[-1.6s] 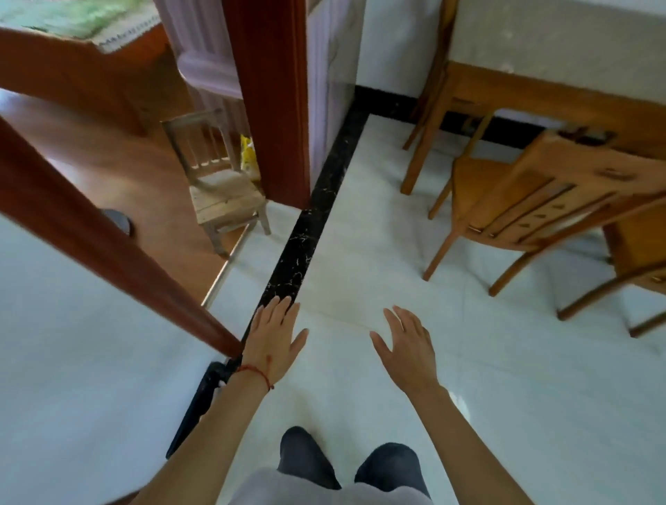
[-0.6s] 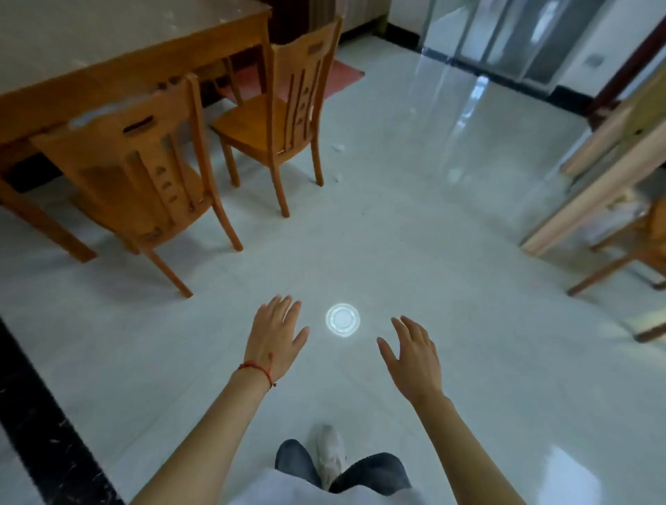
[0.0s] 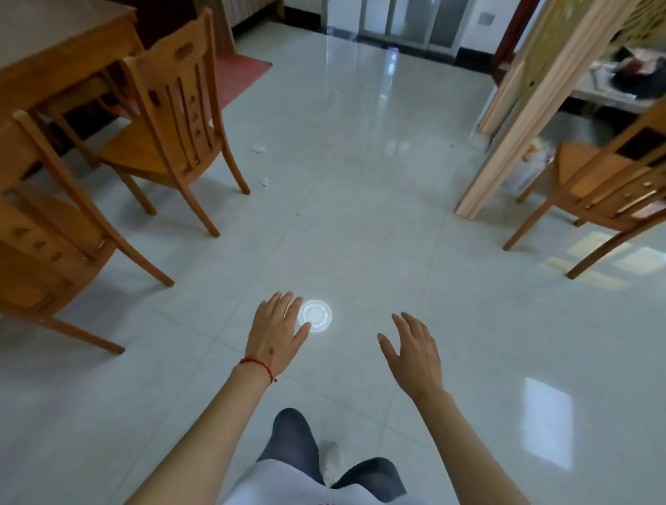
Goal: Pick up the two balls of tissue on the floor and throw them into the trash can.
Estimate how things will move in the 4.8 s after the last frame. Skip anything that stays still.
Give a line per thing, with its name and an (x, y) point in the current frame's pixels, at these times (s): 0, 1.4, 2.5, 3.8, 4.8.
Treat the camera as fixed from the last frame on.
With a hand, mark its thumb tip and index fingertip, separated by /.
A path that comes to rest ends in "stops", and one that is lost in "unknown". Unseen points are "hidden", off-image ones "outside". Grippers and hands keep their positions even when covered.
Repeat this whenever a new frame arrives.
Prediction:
left hand: (305, 324)/(294, 314) (413, 114)/(402, 119) (411, 40)/(401, 48) (325, 27)/(312, 41) (261, 33)/(254, 46)
right hand: (381, 335)/(395, 315) (457, 127)/(465, 127) (444, 43)/(448, 43) (338, 18)/(331, 19) (264, 15)/(257, 19)

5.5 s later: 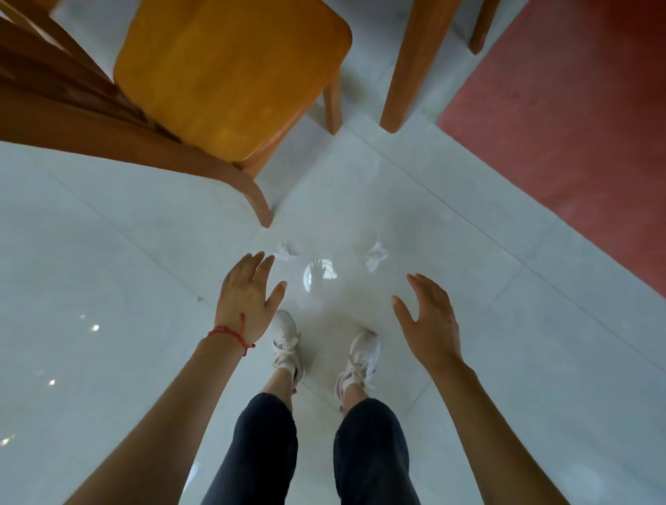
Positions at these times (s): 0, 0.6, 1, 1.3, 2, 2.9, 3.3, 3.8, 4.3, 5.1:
crumpled white tissue ball: (284, 252) (284, 252) (284, 252) (286, 251) (328, 257) (332, 260) (331, 256) (331, 260) (310, 268) (139, 345)
crumpled white tissue ball: (376, 256) (376, 256) (376, 256) (376, 256) (376, 256) (369, 256) (371, 260) (379, 266) (389, 270) (301, 285)
left hand: (283, 281)/(268, 267) (287, 256)/(276, 246) (292, 251)/(279, 243) (299, 255)/(285, 247) (328, 257)/(325, 254) (333, 259)/(330, 255) (331, 254)/(326, 248) (329, 258)/(326, 251) (304, 264)/(299, 251) (113, 364)/(106, 341)
right hand: (394, 297)/(408, 272) (371, 264)/(379, 248) (362, 254)/(370, 242) (360, 254)/(367, 241) (373, 258)/(381, 247) (364, 255)/(365, 249) (364, 258)/(364, 254) (371, 261)/(371, 266) (379, 263)/(378, 266) (269, 285)/(264, 278)

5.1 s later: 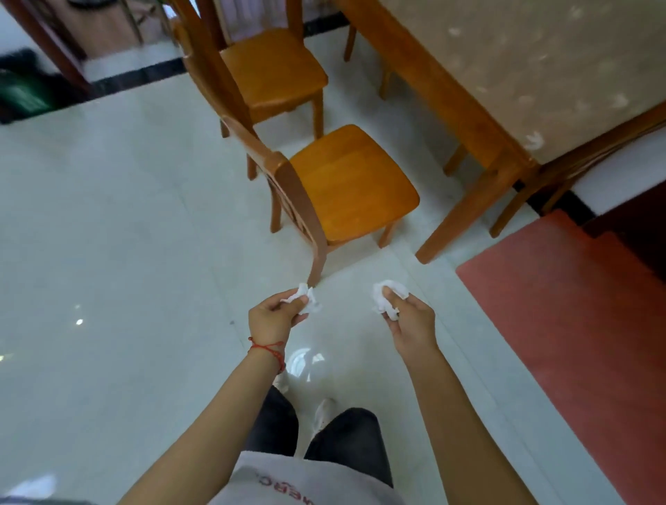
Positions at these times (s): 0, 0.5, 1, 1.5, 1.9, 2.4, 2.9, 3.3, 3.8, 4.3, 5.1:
crumpled white tissue ball: (304, 298) (195, 327) (51, 359) (20, 298) outside outside outside outside outside outside outside
crumpled white tissue ball: (388, 298) (251, 304) (77, 324) (26, 245) outside outside outside outside outside outside outside
left hand: (306, 296)/(301, 288) (150, 340)/(146, 334) outside outside outside outside outside outside outside outside outside
right hand: (381, 290)/(381, 286) (231, 305)/(228, 301) (31, 331)/(31, 329) outside outside outside outside outside outside outside outside

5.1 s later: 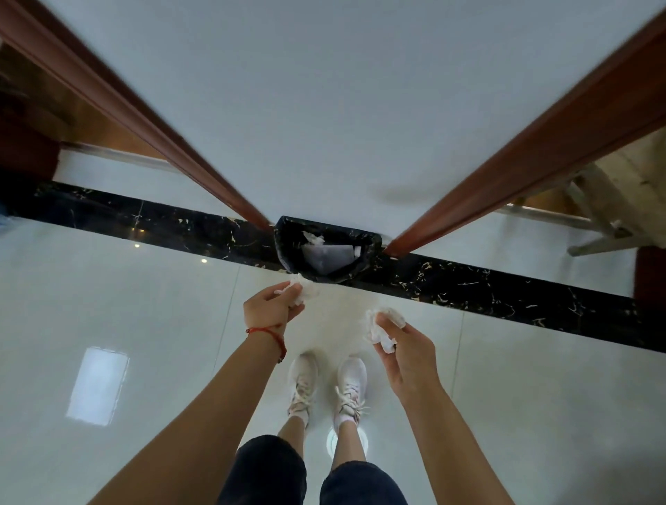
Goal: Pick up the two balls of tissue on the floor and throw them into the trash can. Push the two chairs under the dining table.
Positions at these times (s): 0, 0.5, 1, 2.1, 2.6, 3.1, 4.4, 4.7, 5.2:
crumpled white tissue ball: (300, 287) (315, 257) (297, 254) (297, 254) (297, 254) (297, 254) hidden hidden hidden
crumpled white tissue ball: (384, 327) (379, 318) (350, 284) (348, 261) (348, 261) (348, 261) hidden hidden hidden
left hand: (298, 285)/(294, 284) (302, 258)/(299, 262) (288, 314)/(283, 299) (281, 320)/(274, 294) (334, 431)/(322, 372) outside unknown
right hand: (375, 317)/(375, 313) (365, 303)/(366, 299) (334, 275)/(335, 274) (352, 319)/(371, 293) (451, 486)/(467, 443) outside unknown

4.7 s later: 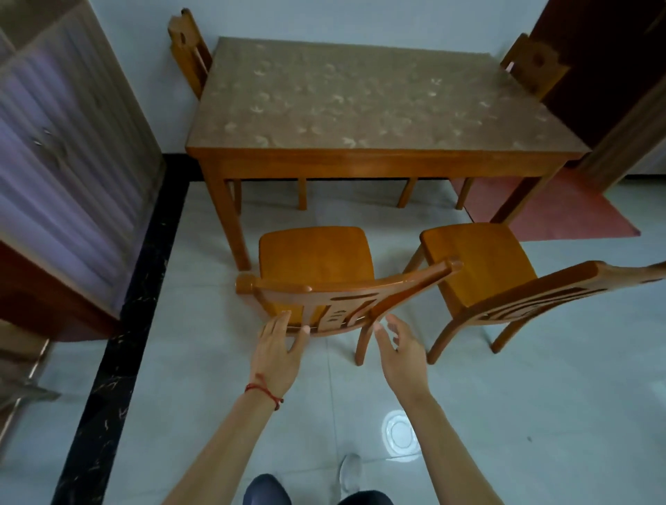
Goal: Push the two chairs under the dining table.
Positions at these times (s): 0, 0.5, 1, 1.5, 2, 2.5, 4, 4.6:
wooden dining chair: (328, 289) (325, 296) (325, 291) (325, 270) (327, 242) (325, 215) (325, 178) (326, 169)
left hand: (305, 322)/(288, 305) (311, 279)/(313, 298) (309, 267)/(311, 289) (312, 236)/(314, 246) (311, 200)/(314, 212) (307, 166)/(309, 174) (304, 129)/(305, 134) (303, 127)/(304, 141)
right hand: (379, 321)/(378, 315) (394, 269)/(393, 283) (390, 259)/(386, 273) (387, 230)/(382, 242) (379, 195)/(376, 210) (369, 160)/(367, 168) (358, 129)/(357, 148) (359, 130)/(355, 146)

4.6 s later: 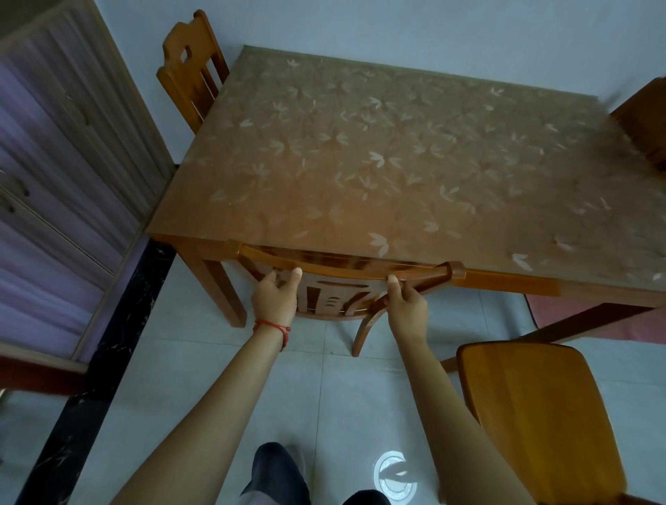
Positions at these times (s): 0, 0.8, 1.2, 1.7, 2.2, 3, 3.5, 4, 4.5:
wooden dining chair: (335, 292) (347, 313) stops
left hand: (298, 265)/(299, 283) (405, 392)/(389, 348) (524, 434)/(515, 386) outside outside outside outside outside outside
right hand: (392, 276)/(382, 292) (476, 433)/(500, 399) (585, 504)/(625, 493) outside outside unknown

